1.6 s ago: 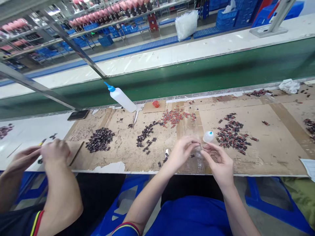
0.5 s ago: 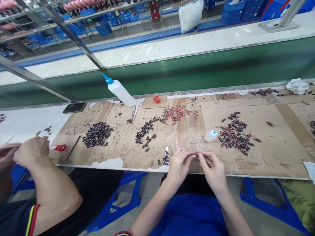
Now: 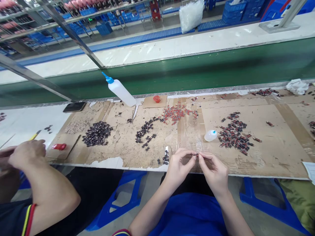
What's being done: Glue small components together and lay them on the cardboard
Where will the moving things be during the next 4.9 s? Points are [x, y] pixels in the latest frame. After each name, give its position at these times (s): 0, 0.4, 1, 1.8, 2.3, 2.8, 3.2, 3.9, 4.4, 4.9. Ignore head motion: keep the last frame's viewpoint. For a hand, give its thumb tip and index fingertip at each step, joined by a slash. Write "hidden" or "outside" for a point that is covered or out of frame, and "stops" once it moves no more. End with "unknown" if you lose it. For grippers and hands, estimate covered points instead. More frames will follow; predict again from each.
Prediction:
small glue bottle with blue tip: [211, 136] [211, 136] [211, 136] [225, 145] [215, 147] [213, 147] [213, 147] [214, 137] [208, 134] [208, 134]
small black component: hidden hidden [176, 156] [192, 149] [193, 149] [193, 149] [194, 149] [194, 150] [194, 150] [199, 148]
left hand: [195, 156]/[198, 155] [195, 157]/[198, 156] [172, 155]/[176, 154] [190, 152]/[192, 148] [190, 150]/[191, 149] [190, 150]/[191, 150] [190, 150]/[191, 150] [182, 136]/[184, 136] [172, 125]/[175, 127] [195, 149]/[198, 149]
right hand: [199, 157]/[197, 157] [199, 158]/[200, 150] [214, 144]/[223, 132] [219, 145]/[221, 144] [211, 144]/[212, 147] [209, 144]/[209, 146] [209, 143]/[209, 147] [206, 139]/[222, 137] [207, 142]/[222, 134] [200, 150]/[199, 148]

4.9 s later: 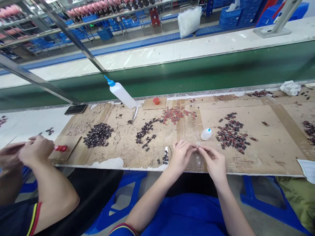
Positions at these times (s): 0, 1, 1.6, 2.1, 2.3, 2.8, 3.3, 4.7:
small glue bottle with blue tip: [206, 134] [206, 134] [206, 134] [206, 134] [206, 134] [208, 144] [219, 146] [206, 147]
small black component: [177, 155] [177, 155] [177, 155] [177, 155] [177, 155] [185, 151] [190, 149] [190, 148]
left hand: [194, 148]/[197, 148] [194, 150]/[197, 150] [195, 154]/[197, 152] [171, 149]/[174, 145] [174, 156]/[178, 154] [182, 150]/[188, 152] [189, 151]/[191, 148] [187, 149]/[189, 147]

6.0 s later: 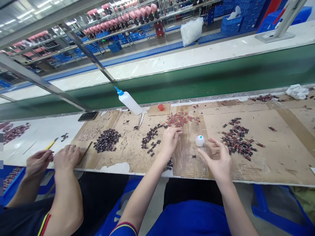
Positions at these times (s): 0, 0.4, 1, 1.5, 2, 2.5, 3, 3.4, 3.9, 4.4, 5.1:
small glue bottle with blue tip: [200, 140] [200, 140] [200, 140] [200, 140] [200, 140] [200, 140] [200, 140] [200, 140] [175, 139] [210, 144] [206, 153]
small black component: [194, 157] [194, 156] [196, 157] [198, 157] [199, 158] [201, 162] hidden hidden hidden hidden hidden
left hand: [180, 133]/[184, 133] [193, 154]/[195, 151] [194, 156]/[197, 156] [197, 158]/[199, 157] [197, 160]/[199, 159] [200, 162]/[203, 160] [168, 156]/[175, 159] [169, 154]/[176, 155] [172, 153]/[175, 154] [190, 155]/[192, 156] [189, 156]/[190, 154]
right hand: [198, 148]/[207, 139] [200, 154]/[198, 153] [198, 157]/[197, 156] [199, 158]/[198, 156] [200, 160]/[198, 159] [201, 162]/[200, 160] [209, 148]/[213, 138] [197, 145]/[200, 140] [172, 145]/[178, 134] [206, 145]/[208, 141] [203, 150]/[205, 156]

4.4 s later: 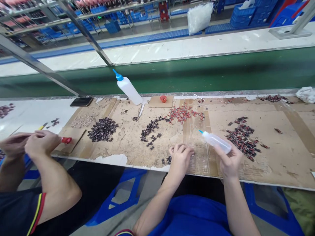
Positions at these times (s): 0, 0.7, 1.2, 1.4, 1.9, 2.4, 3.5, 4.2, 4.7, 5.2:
small glue bottle with blue tip: [217, 142] [210, 151] [210, 151] [211, 150] [214, 139] [212, 142] stops
small black component: [192, 151] [194, 152] [194, 152] [194, 152] [193, 152] [193, 152] [196, 153] [197, 155] [205, 159] hidden
left hand: [192, 152]/[194, 153] [190, 153]/[192, 151] [190, 153]/[192, 151] [190, 153]/[192, 151] [192, 131]/[195, 133] [198, 121]/[199, 124] [193, 152]/[196, 152] [195, 155]/[197, 155] [200, 160]/[202, 156] [169, 160]/[173, 159]
right hand: [212, 144]/[214, 139] [207, 148]/[208, 154] [207, 147]/[208, 152] [208, 147]/[209, 151] [208, 143]/[220, 142] [209, 150]/[223, 144] [197, 154]/[195, 152] [198, 157]/[196, 155] [207, 159]/[206, 156] [214, 151]/[219, 141]

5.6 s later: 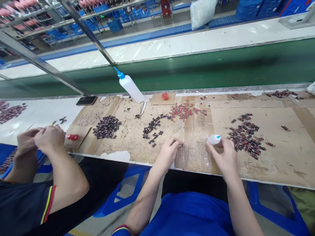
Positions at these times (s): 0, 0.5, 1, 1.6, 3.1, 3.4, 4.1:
small glue bottle with blue tip: [214, 140] [224, 142] [236, 149] [216, 148] [223, 145] [231, 136] [225, 136]
pile of small red components: [184, 111] [184, 111] [184, 111] [184, 111] [184, 111] [184, 111] [188, 119]
small black component: [183, 145] [195, 145] [196, 148] [194, 146] [195, 145] [195, 145] hidden
left hand: [179, 145]/[184, 145] [190, 145]/[191, 145] [196, 148]/[198, 148] [192, 147]/[196, 143] [193, 148]/[196, 143] [183, 121]/[184, 117] [203, 136]/[209, 126]
right hand: [208, 142]/[211, 138] [216, 146]/[221, 142] [231, 146]/[232, 146] [211, 145]/[212, 151] [219, 142]/[219, 143] [222, 138]/[235, 136] [217, 137]/[225, 130]

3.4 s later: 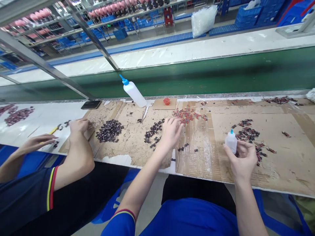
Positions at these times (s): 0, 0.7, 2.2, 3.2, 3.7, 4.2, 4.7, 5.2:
pile of small red components: [186, 115] [189, 125] [191, 128] stops
small black component: [196, 150] hidden hidden [202, 157] [205, 160] [205, 161] [211, 163] hidden
left hand: [184, 126]/[185, 122] [204, 142]/[209, 131] [193, 152]/[196, 152] [202, 161]/[200, 154] [204, 162]/[201, 156] [204, 163]/[201, 155] [208, 166]/[202, 156] [182, 148]/[184, 148]
right hand: [223, 144]/[235, 142] [218, 142]/[225, 135] [209, 156]/[206, 153] [204, 160]/[202, 158] [207, 163]/[205, 156] [207, 163]/[205, 161] [213, 163]/[214, 158] [221, 149]/[230, 141]

